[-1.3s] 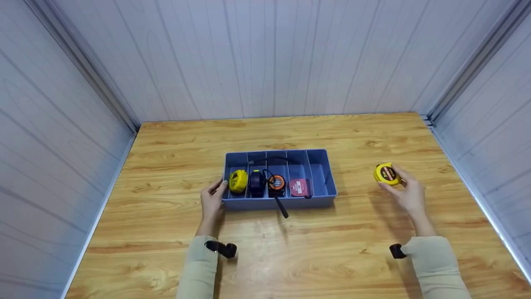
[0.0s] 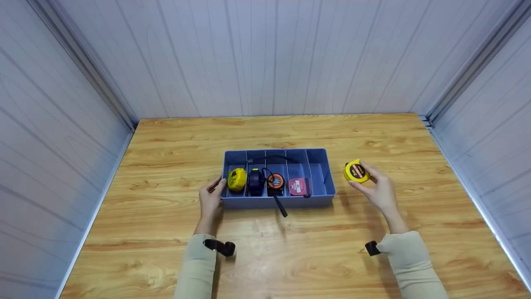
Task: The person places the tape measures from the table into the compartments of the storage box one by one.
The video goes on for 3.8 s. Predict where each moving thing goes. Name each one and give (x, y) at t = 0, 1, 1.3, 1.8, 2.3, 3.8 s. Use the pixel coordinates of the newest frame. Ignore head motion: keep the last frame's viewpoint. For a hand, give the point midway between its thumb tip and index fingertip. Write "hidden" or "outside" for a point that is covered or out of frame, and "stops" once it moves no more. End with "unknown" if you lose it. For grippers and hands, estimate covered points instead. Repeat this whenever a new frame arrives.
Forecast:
yellow tape measure with black round label: (357, 172) (333, 170) (330, 169) (325, 168) (322, 169) hidden
right hand: (352, 170) (330, 169) (326, 168) (321, 167) (318, 167) unknown

